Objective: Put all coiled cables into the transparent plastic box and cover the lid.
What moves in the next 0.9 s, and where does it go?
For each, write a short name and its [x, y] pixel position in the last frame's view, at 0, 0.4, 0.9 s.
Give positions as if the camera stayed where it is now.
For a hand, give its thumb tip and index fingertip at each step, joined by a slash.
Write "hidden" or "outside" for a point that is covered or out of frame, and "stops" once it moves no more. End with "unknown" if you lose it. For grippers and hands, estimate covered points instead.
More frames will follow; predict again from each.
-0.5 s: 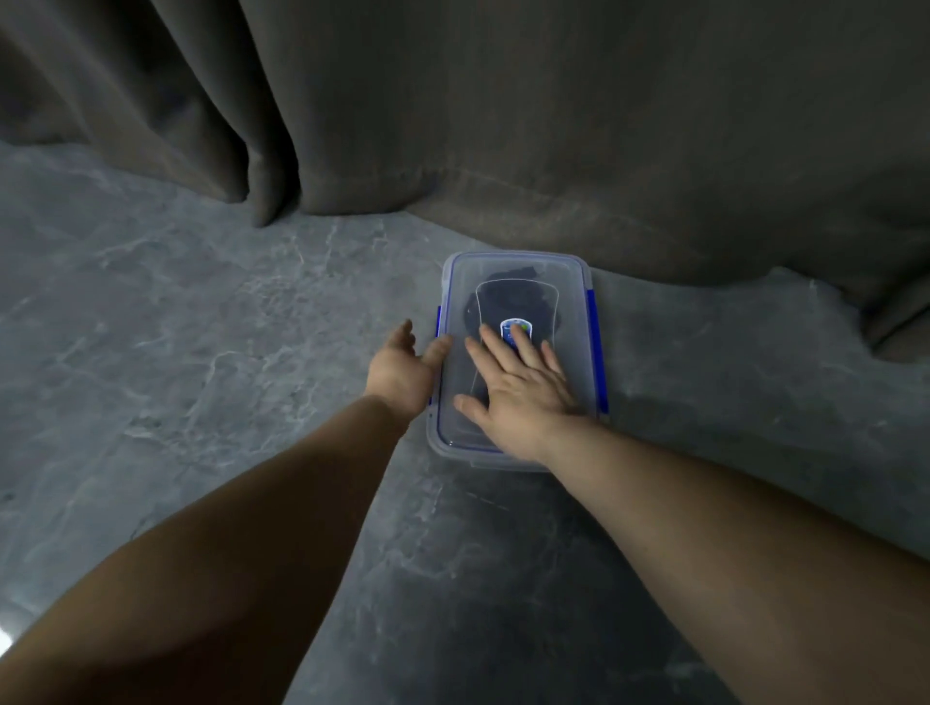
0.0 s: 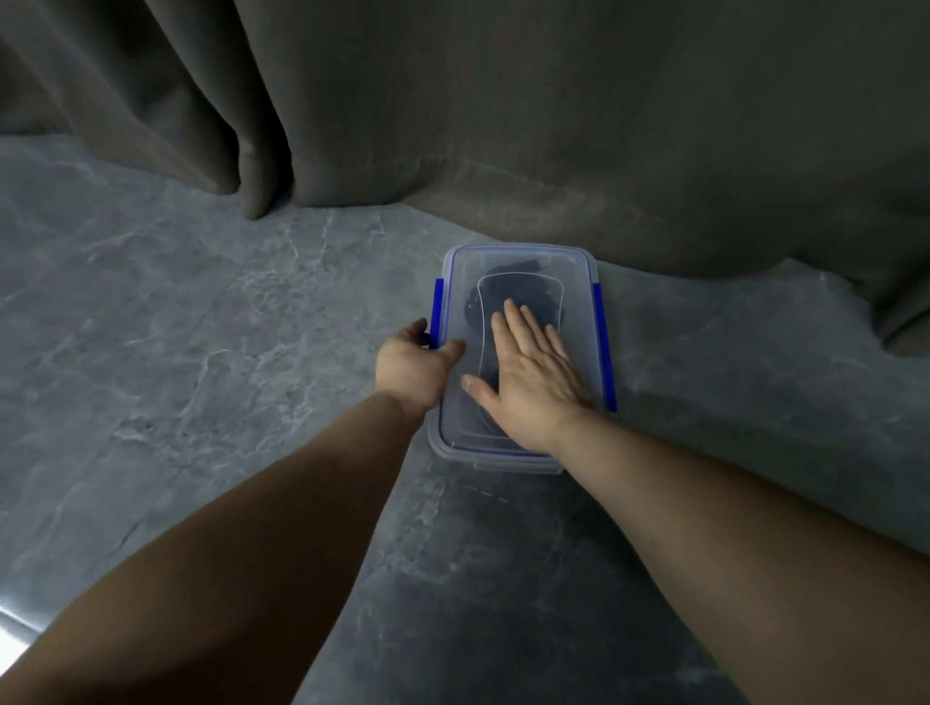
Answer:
left hand: [461, 339]/[427, 320] [461, 336]/[436, 320] [471, 339]/[433, 296]
right hand: [465, 370]/[498, 304] [485, 362]/[496, 307] [516, 351]/[554, 302]

